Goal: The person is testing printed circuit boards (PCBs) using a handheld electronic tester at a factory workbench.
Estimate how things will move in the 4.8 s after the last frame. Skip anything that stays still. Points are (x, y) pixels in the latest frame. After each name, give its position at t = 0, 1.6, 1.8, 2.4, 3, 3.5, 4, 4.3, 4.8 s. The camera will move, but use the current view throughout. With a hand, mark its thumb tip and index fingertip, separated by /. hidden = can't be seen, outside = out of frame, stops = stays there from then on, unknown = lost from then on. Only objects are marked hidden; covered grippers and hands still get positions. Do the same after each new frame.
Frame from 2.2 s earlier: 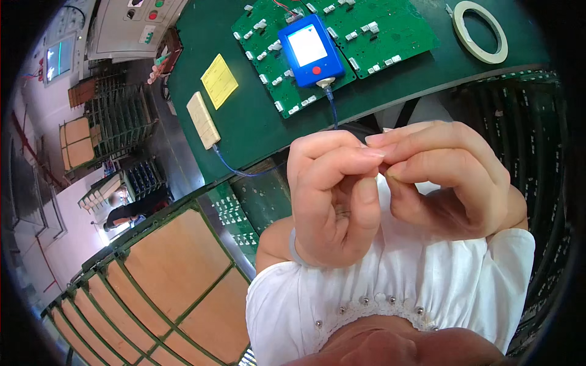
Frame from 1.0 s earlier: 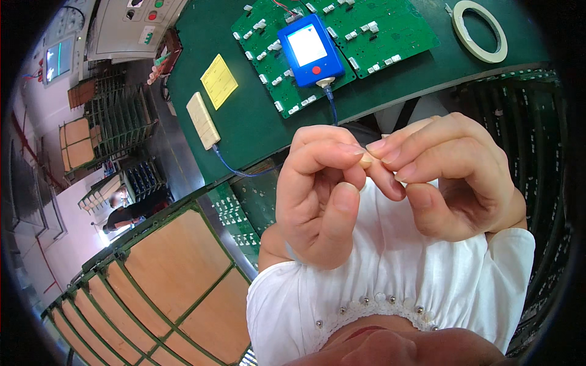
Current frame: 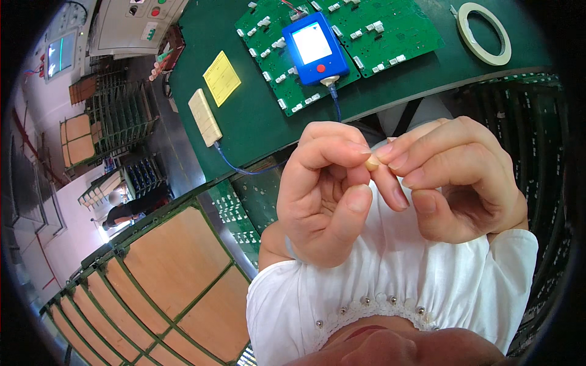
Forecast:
roll of white masking tape: (483, 34) (480, 32) (481, 31) (400, 31) (307, 98) (306, 95) (315, 106) (331, 125) (326, 162)
left hand: (365, 199)/(354, 137) (348, 198)/(347, 163) (349, 197)/(349, 160) (352, 135)/(353, 72) (283, 131)/(296, 67) (380, 162)/(398, 118) (377, 145)/(387, 118) (365, 150)/(378, 136) (336, 143)/(347, 104)
right hand: (416, 194)/(416, 174) (481, 53)/(484, 47) (483, 52)/(485, 46) (448, 88)/(435, 64) (402, 110)/(367, 77) (403, 102)/(368, 70) (392, 142)/(349, 54) (393, 166)/(349, 68) (406, 198)/(363, 101)

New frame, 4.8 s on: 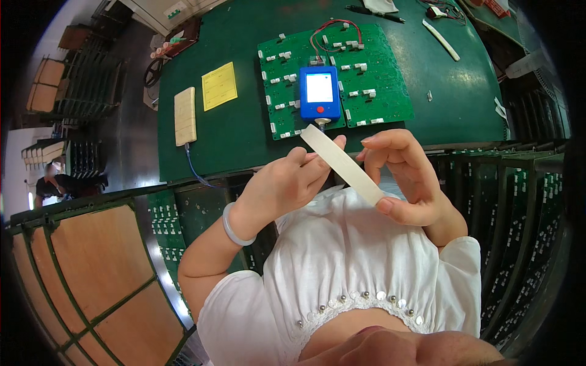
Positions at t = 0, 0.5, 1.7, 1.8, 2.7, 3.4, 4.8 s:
roll of white masking tape: (344, 167) (341, 126) (335, 137) (338, 139) (330, 142) (330, 134) (341, 138)
left hand: (317, 170)/(340, 141) (334, 193)/(371, 178) (343, 215)/(380, 183) (341, 209)/(375, 180) (351, 198)/(371, 180) (347, 189)/(367, 170) (352, 201)/(375, 178)
right hand: (381, 209)/(366, 138) (381, 154)/(377, 94) (385, 155)/(389, 137) (386, 157)/(390, 143) (377, 156)/(365, 135) (370, 143)/(369, 135) (375, 158)/(376, 146)

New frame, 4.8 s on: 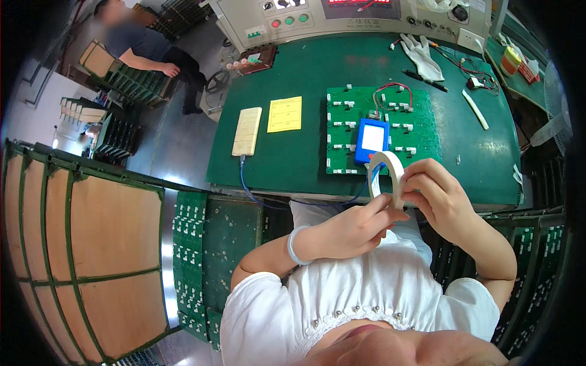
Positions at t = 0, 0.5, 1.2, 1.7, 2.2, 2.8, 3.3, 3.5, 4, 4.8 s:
roll of white masking tape: (386, 180) (386, 179) (394, 187) (394, 210) (389, 235) (386, 238) (397, 223) (395, 216) (403, 221) (407, 223)
left hand: (382, 235)/(406, 217) (384, 232)/(405, 215) (386, 234)/(408, 223) (358, 254)/(387, 252) (344, 258)/(368, 267) (334, 249)/(346, 260) (366, 196)/(374, 180) (375, 205)/(383, 180) (386, 212)/(393, 196) (388, 220)/(397, 183)
right hand: (410, 200)/(412, 189) (409, 199)/(410, 185) (417, 194)/(418, 187) (427, 178)/(423, 178) (407, 235)/(404, 222) (410, 223)/(413, 227) (405, 233)/(408, 225) (411, 232)/(407, 216) (412, 232)/(410, 220) (398, 234)/(414, 230)

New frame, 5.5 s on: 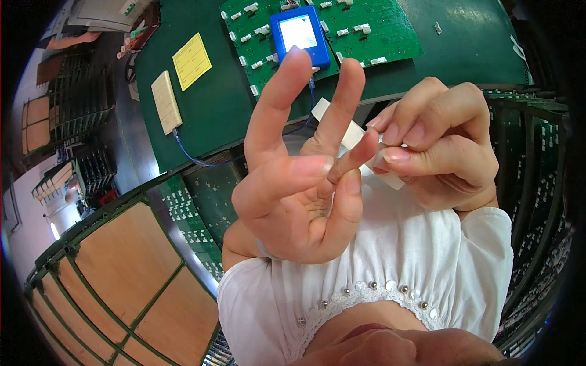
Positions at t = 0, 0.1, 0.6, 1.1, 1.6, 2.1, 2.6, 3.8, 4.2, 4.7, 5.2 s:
roll of white masking tape: (358, 144) (358, 145) (358, 157) (360, 165) (235, 122) (180, 50) (186, 22) (194, 29) (195, 29) (191, 36) (191, 37)
left hand: (340, 169)/(322, 154) (339, 170)/(333, 154) (372, 191)/(282, 229) (357, 169)/(257, 188) (219, 114)/(150, 126) (149, 45)/(119, 61) (162, 18)/(147, 30) (168, 24)/(156, 34) (168, 25)/(156, 33) (162, 28)/(151, 40) (162, 27)/(149, 38)
right hand: (377, 167)/(392, 171) (374, 165)/(393, 167) (375, 174)/(389, 160) (378, 182)/(394, 168) (401, 49)/(407, 41) outside outside outside outside outside outside

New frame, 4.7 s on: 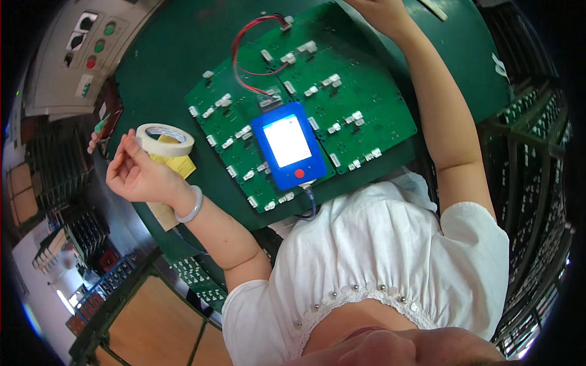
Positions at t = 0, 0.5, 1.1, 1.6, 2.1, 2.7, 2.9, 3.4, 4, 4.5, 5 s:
red tester cable with plug: (242, 34) (242, 34) (242, 34) (242, 34) (242, 34) (242, 34) (241, 38) (242, 39) (248, 42) stops
left hand: (129, 137)/(122, 153) (129, 136)/(119, 150) (130, 134)/(123, 135) (127, 137)/(123, 138) (134, 138)/(132, 142) (137, 132)/(132, 136) stops
right hand: outside outside outside (322, 1)/(327, 0) (323, 6)/(327, 5) (300, 7)/outside (300, 10)/(295, 2) (294, 20)/(295, 14) (315, 45)/(315, 34) (316, 50)/(312, 41) (311, 55)/(311, 45)

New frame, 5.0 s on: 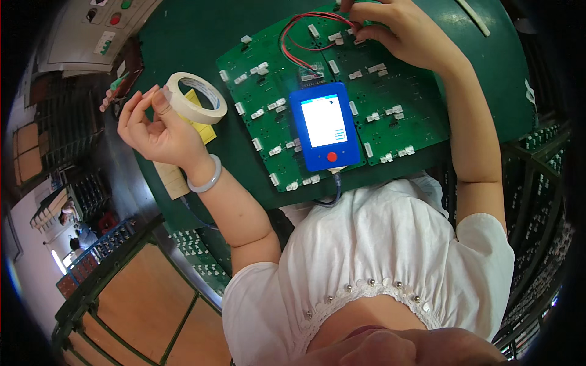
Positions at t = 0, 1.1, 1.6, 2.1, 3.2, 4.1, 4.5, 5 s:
left hand: (160, 88)/(152, 93) (166, 90)/(151, 98) (164, 93)/(139, 110) (163, 93)/(134, 116) (164, 99)/(136, 115) (167, 92)/(147, 104) (165, 90)/(136, 89) (161, 92)/(157, 90)
right hand: (361, 39)/(363, 29) (366, 40)/(363, 26) (364, 34)/(362, 20) (368, 21)/(370, 16) (368, 30)/(372, 19) (368, 36)/(366, 20) (367, 36)/(365, 21) (363, 38)/(363, 27)

